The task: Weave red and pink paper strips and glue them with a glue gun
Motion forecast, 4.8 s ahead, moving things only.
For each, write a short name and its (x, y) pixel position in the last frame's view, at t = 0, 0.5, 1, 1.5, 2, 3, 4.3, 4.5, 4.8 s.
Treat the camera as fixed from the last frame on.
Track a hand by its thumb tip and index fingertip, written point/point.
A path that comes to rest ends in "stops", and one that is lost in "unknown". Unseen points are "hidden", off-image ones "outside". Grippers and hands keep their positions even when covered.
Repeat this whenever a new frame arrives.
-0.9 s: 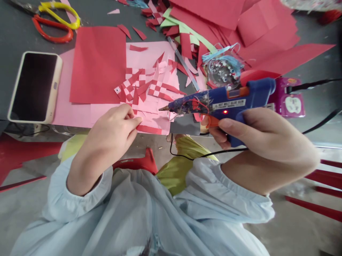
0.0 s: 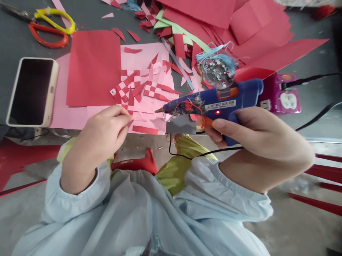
blue hot glue gun: (215, 105) (213, 105) (211, 105) (210, 104) (211, 101) (200, 102) (173, 102) stops
left hand: (130, 121)/(133, 125) (130, 124)/(133, 128) (132, 127)/(138, 127) (132, 134)/(142, 121) (122, 115)/(133, 114) (127, 120)/(134, 110) (120, 123)/(132, 112) stops
right hand: (207, 122)/(224, 142) (205, 121)/(223, 143) (205, 121)/(222, 142) (200, 121)/(218, 139) (199, 118)/(216, 132) (193, 120)/(209, 136) (167, 117)/(194, 127) (170, 116)/(194, 126) (170, 118)/(192, 126)

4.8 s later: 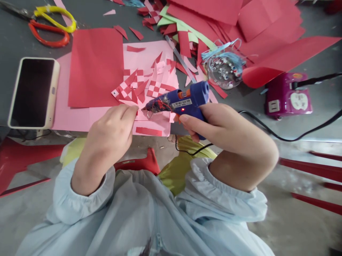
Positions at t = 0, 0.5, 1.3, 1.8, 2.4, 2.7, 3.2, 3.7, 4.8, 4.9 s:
blue hot glue gun: (180, 102) (185, 100) (184, 97) (187, 98) (185, 98) (190, 98) (192, 99) (208, 96) (216, 93) (216, 93)
left hand: (123, 124)/(136, 112) (123, 124)/(137, 113) (123, 124)/(136, 113) (124, 124)/(136, 113) (124, 123)/(136, 113) (124, 124)/(136, 114) (124, 124)/(137, 113) (125, 124)/(136, 117) (131, 123)/(142, 116) (130, 123)/(141, 116)
right hand: (175, 119)/(198, 128) (177, 117)/(200, 127) (177, 115)/(198, 126) (181, 115)/(203, 130) (178, 116)/(198, 126) (182, 115)/(203, 127) (184, 115)/(206, 127) (197, 114)/(216, 131) (204, 113)/(216, 125) (204, 112)/(216, 125)

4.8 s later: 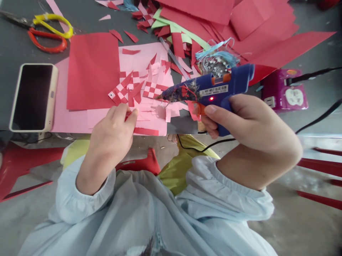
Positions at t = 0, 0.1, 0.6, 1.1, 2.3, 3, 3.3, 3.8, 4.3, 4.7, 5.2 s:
red and pink woven paper fish: (133, 114) (132, 114) (133, 114) (134, 114) (133, 114) (132, 114) (133, 113) (127, 114) (127, 113) (129, 105) (114, 98)
left hand: (128, 123)/(139, 117) (128, 124)/(138, 116) (127, 126)/(137, 112) (130, 126)/(144, 112) (130, 127)/(138, 112) (130, 126)/(136, 111) (132, 125)/(143, 110) (101, 109)/(104, 104) (133, 118)/(118, 110) (125, 114)/(120, 98) (105, 93)/(87, 80)
right hand: (199, 111)/(210, 123) (199, 111)/(210, 123) (197, 108)/(214, 125) (199, 104)/(217, 127) (200, 110)/(216, 128) (199, 110)/(216, 128) (198, 108)/(216, 127) (199, 108)/(214, 128) (198, 109)/(213, 127) (199, 112)/(213, 124) (201, 109)/(215, 127)

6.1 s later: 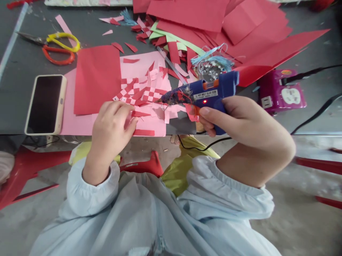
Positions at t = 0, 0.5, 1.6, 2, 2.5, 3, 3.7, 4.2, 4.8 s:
blue hot glue gun: (202, 95) (201, 95) (174, 105) (172, 106) (172, 106) (166, 104) (169, 105) (166, 103) (177, 103)
left hand: (134, 117)/(136, 112) (137, 117)/(135, 113) (132, 111)/(134, 115) (131, 111)/(132, 116) (130, 112)/(132, 117) (130, 111)/(131, 116) stops
right hand: (194, 112)/(211, 127) (195, 114)/(211, 127) (170, 121)/(194, 127) (167, 120)/(191, 128) (168, 119)/(193, 127) (164, 117)/(184, 126) (164, 118)/(185, 126) (163, 118)/(182, 126) (173, 119)/(194, 127)

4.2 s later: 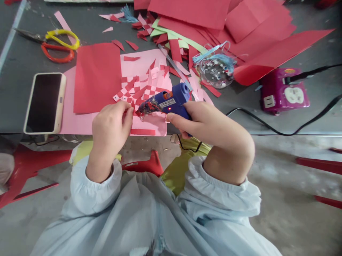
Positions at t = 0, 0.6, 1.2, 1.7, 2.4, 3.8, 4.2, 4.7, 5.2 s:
blue hot glue gun: (167, 102) (178, 102) (180, 98) (199, 88) (195, 91) (192, 94) stops
left hand: (129, 110)/(130, 113) (129, 110)/(130, 113) (129, 110)/(129, 112) (132, 118)/(136, 121) (135, 121)/(137, 121) (132, 122)/(137, 120) (127, 121)/(134, 116) (127, 120)/(135, 114) (127, 120)/(133, 122)
right hand: (163, 117)/(183, 125) (174, 118)/(196, 127) (174, 116)/(196, 126) (189, 107)/(205, 118) (187, 109)/(205, 121) (184, 111)/(204, 122) (186, 111)/(205, 123) (186, 112)/(205, 125) (186, 112)/(203, 126)

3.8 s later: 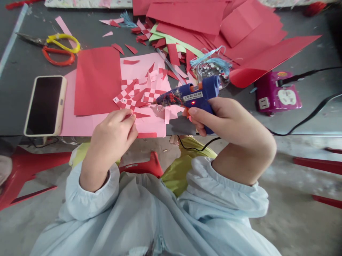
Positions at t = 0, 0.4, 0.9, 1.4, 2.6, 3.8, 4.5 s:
blue hot glue gun: (190, 96) (191, 96) (189, 96) (190, 97) (189, 97) (191, 96) (196, 92)
left hand: (132, 124)/(137, 122) (127, 123)/(134, 117) (127, 122)/(135, 116) (128, 122)/(133, 124) (130, 125)/(140, 117) (126, 123)/(133, 119) (134, 119)/(142, 107)

